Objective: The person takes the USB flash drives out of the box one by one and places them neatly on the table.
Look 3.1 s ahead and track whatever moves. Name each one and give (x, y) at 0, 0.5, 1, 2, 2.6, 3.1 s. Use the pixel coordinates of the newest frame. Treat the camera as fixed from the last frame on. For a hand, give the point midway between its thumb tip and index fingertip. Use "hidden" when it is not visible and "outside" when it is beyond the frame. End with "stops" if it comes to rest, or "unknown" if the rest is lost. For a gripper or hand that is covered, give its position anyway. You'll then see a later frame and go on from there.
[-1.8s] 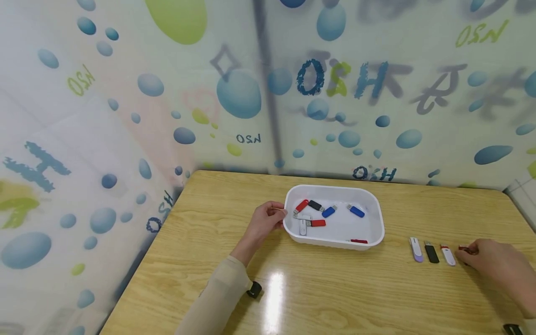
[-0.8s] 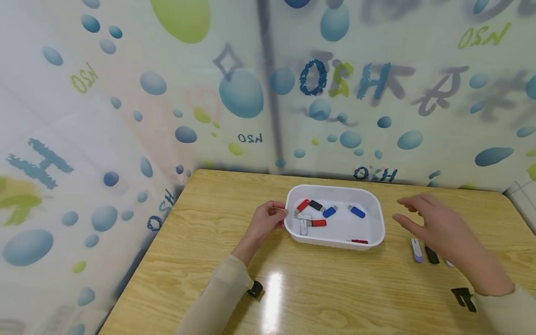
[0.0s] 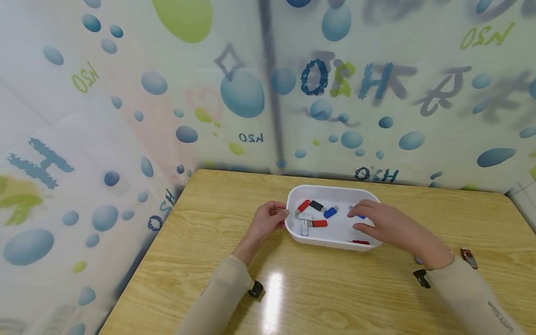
dark red USB drive: (360, 242) hidden hidden (346, 230) (351, 221) (391, 216)
right hand: (348, 225) (342, 239) (344, 240) (343, 237) (345, 226) (382, 223)

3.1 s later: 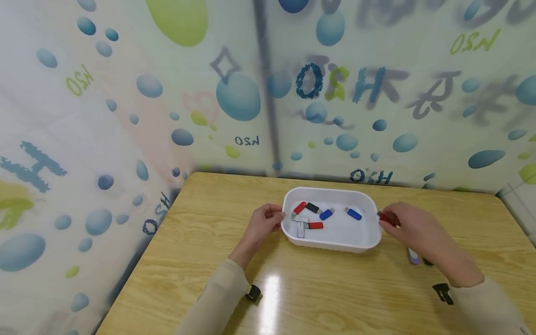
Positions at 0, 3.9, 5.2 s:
dark red USB drive: (385, 217) (481, 263) (481, 263)
right hand: (377, 225) (486, 240) (346, 210)

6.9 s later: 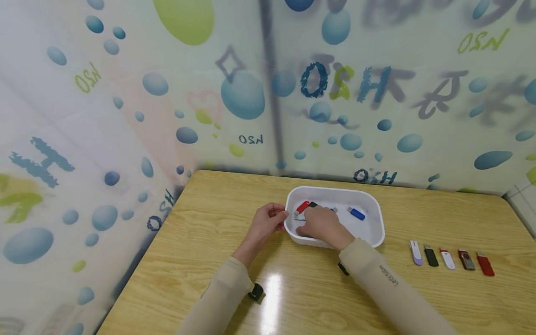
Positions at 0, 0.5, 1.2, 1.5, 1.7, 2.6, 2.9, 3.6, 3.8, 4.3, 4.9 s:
white and purple USB drive: (306, 228) (307, 226) (327, 216) (342, 215) (354, 215) (412, 231) (418, 246) (420, 273) (421, 273) (422, 274) (423, 278)
right hand: (298, 230) (304, 229) (323, 222) (338, 221) (350, 223) (407, 236) (415, 250) (414, 276) (415, 277) (416, 278) (410, 245)

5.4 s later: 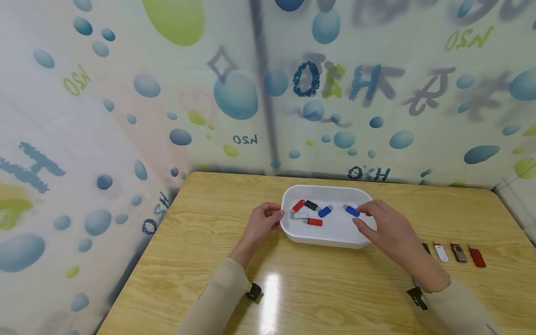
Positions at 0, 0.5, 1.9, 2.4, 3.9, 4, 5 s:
bright red USB drive: (313, 221) (313, 221) (311, 220) (311, 221) (356, 217) (364, 219) (430, 242)
right hand: (353, 218) (322, 212) (302, 222) (304, 222) (347, 221) (353, 223) (420, 243)

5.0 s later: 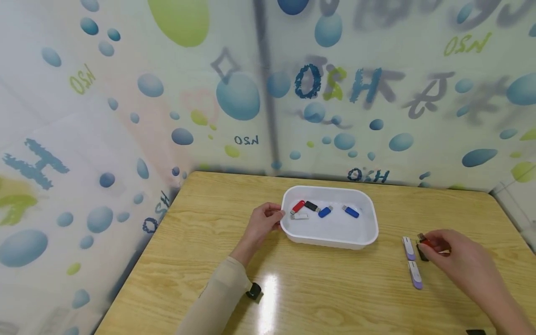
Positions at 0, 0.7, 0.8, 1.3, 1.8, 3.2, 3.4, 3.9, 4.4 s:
bright red USB drive: (428, 243) (445, 258) (446, 259) (440, 268) (435, 270) (432, 273) (431, 273) (432, 279) (432, 279)
right hand: (418, 244) (435, 260) (436, 262) (432, 269) (429, 275) (427, 277) (430, 275) (415, 232) (369, 215)

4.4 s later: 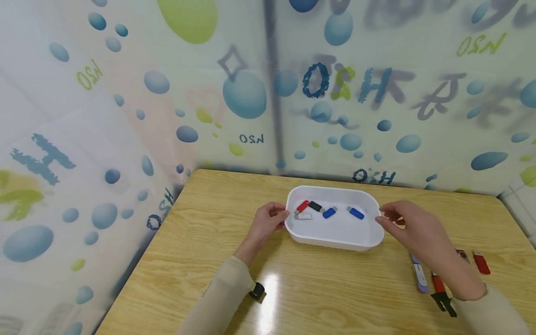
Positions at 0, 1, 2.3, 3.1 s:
right hand: (375, 217) (316, 222) (295, 217) (297, 215)

